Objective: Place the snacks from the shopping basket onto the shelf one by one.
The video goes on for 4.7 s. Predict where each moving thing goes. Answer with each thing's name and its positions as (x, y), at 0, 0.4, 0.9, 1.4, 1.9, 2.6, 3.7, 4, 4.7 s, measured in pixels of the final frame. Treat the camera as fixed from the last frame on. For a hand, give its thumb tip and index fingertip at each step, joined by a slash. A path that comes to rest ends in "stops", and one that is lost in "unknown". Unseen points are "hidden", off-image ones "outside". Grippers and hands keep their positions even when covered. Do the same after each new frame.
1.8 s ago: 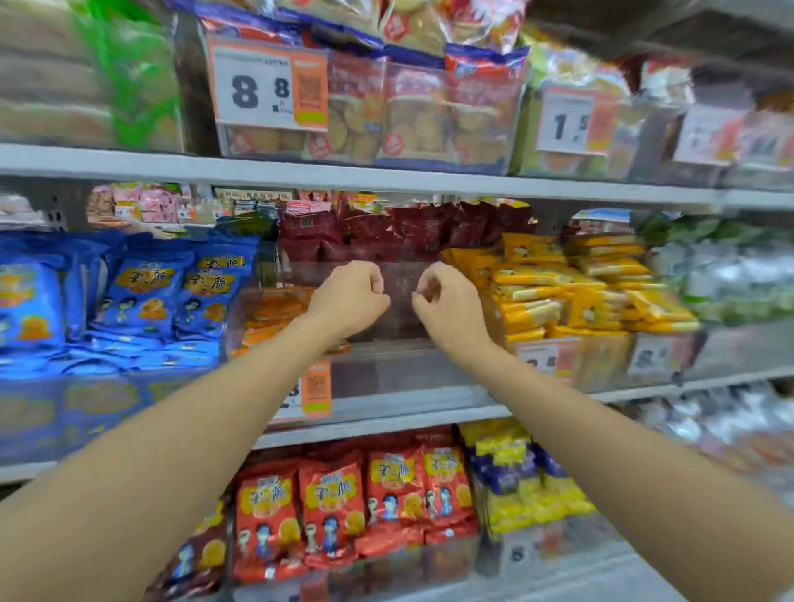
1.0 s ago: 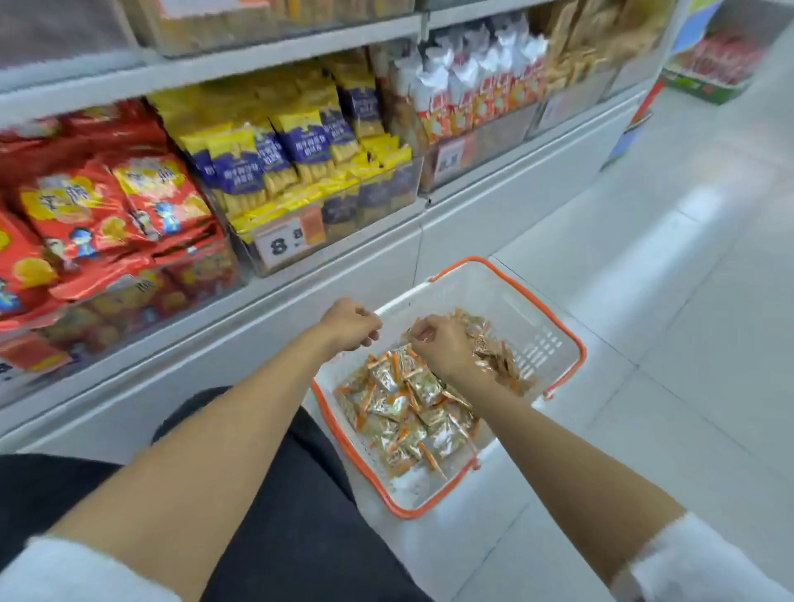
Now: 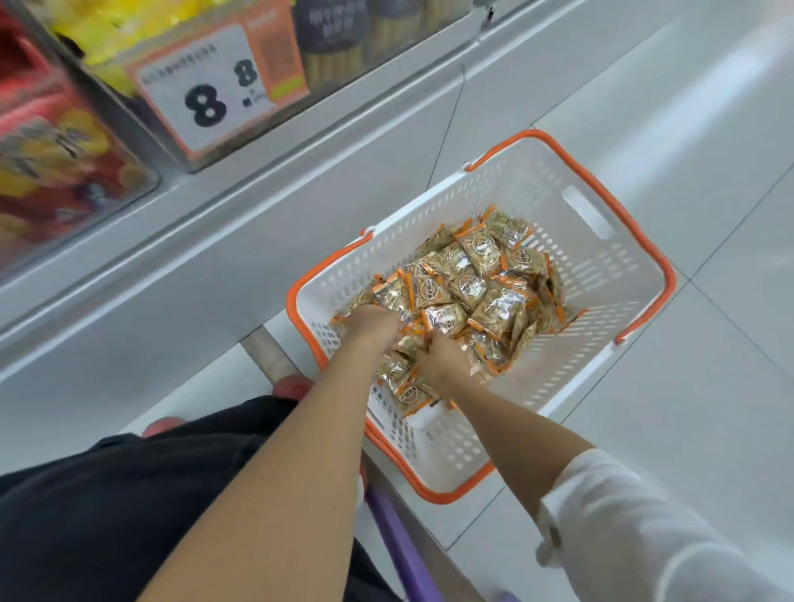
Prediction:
left hand: (392, 330)/(400, 330) (400, 213)/(393, 220) outside unknown
right hand: (422, 351)/(427, 343) (422, 235)/(405, 239) outside unknown

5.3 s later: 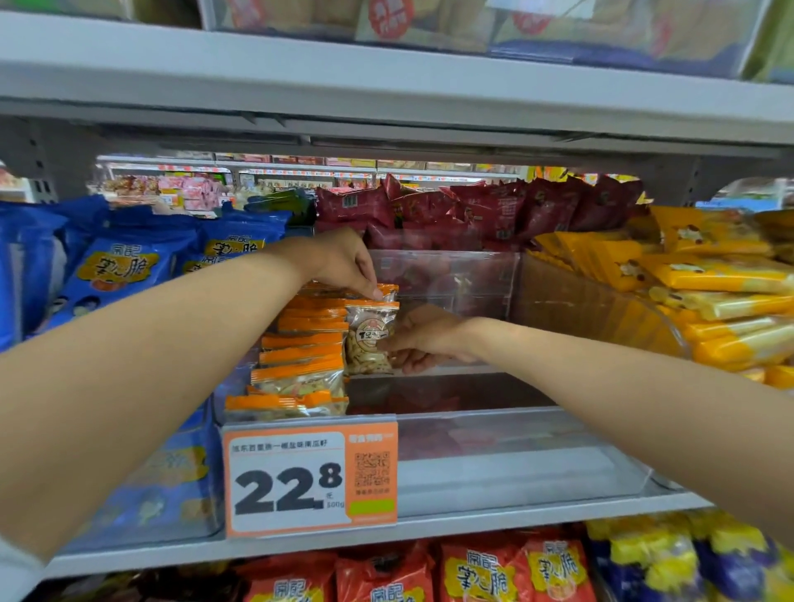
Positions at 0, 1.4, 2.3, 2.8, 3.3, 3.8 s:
orange-edged seed snack packet: (370, 336) (370, 334) (372, 310) stops
left hand: (384, 297)/(377, 290) (356, 314)/(366, 312) (669, 465)/(682, 472) outside outside outside
right hand: (372, 346)/(386, 351) (391, 357)/(389, 360) (718, 472)/(735, 459) outside outside outside

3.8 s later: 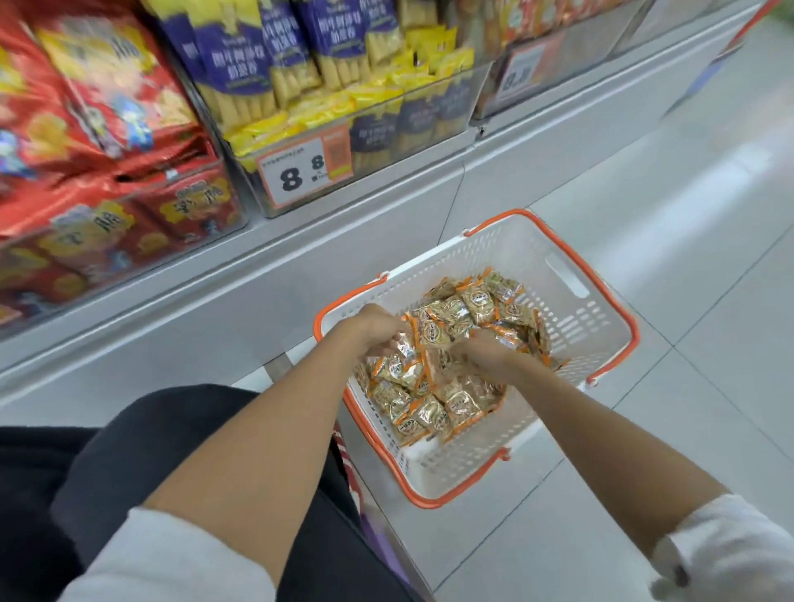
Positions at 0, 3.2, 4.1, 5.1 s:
orange-edged seed snack packet: (444, 364) hidden outside outside
left hand: (407, 334)/(401, 340) outside outside outside
right hand: (457, 361)/(457, 346) outside outside outside

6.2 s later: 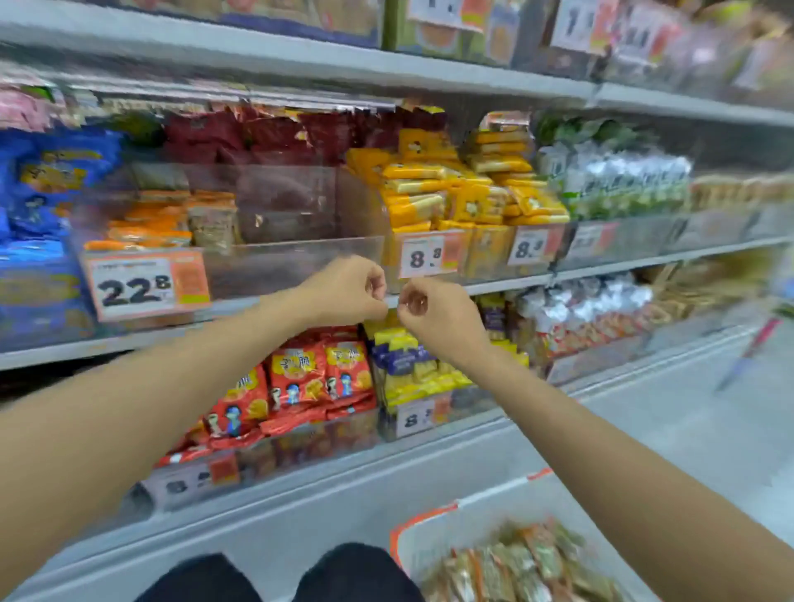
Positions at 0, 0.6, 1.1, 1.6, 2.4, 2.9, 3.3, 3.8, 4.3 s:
orange-edged seed snack packet: hidden hidden hidden (501, 529) (444, 313) (303, 192) (229, 188) (207, 230) (206, 232)
left hand: (379, 310)/(373, 306) (484, 557)/(479, 563) (485, 550)/(478, 558) (480, 482)/(459, 497) (418, 332)/(414, 320) (287, 225)/(288, 210) (218, 174)/(215, 169) (200, 211)/(197, 212) (196, 209)/(201, 208)
right hand: (402, 311)/(403, 309) outside/(515, 589) outside (517, 566)/(508, 542) (451, 317)/(452, 318) (314, 216)/(312, 234) (242, 208)/(273, 222) (223, 253)/(227, 251) (232, 259)/(234, 262)

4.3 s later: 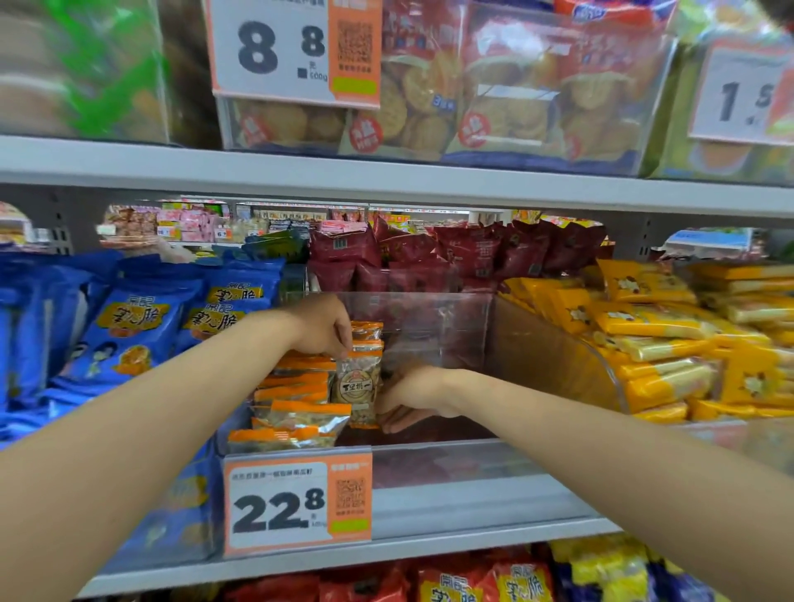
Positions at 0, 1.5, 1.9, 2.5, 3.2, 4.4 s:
orange-edged seed snack packet: (359, 387) (424, 496) stops
orange-edged seed snack packet: hidden hidden hidden hidden outside (743, 580)
left hand: (349, 353)/(352, 351) (555, 439)/(573, 456) outside outside outside (639, 474)/(639, 448)
right hand: (378, 414)/(375, 413) (636, 516)/(640, 520) outside outside outside (693, 514)/(678, 488)

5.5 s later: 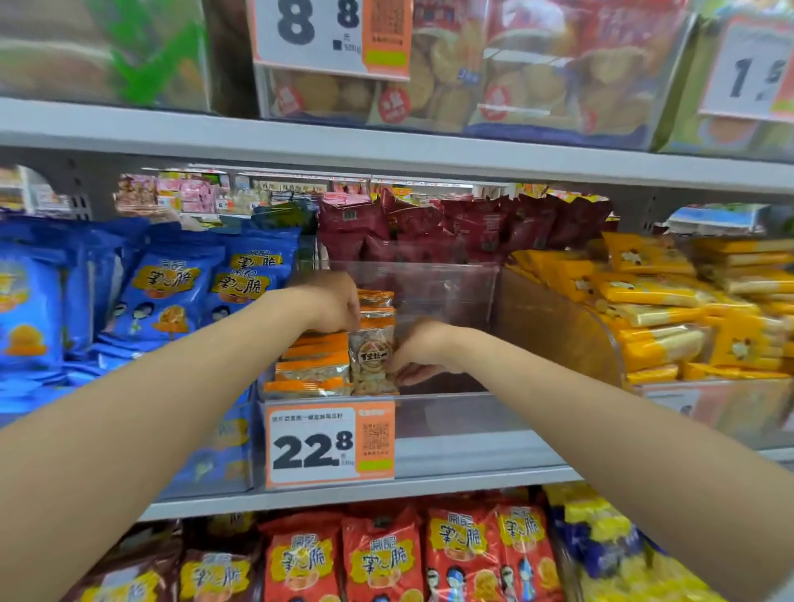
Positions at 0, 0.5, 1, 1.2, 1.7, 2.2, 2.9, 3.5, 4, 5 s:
orange-edged seed snack packet: hidden hidden hidden hidden hidden hidden hidden outside outside (426, 313)
left hand: (360, 325)/(358, 327) (365, 321)/(360, 321) (488, 316)/(478, 333) (664, 442)/(650, 457) outside outside outside outside outside (414, 285)/(398, 277)
right hand: (389, 373)/(390, 370) (396, 380)/(394, 382) (528, 348)/(521, 336) (657, 491)/(647, 469) outside outside outside outside outside (436, 333)/(447, 331)

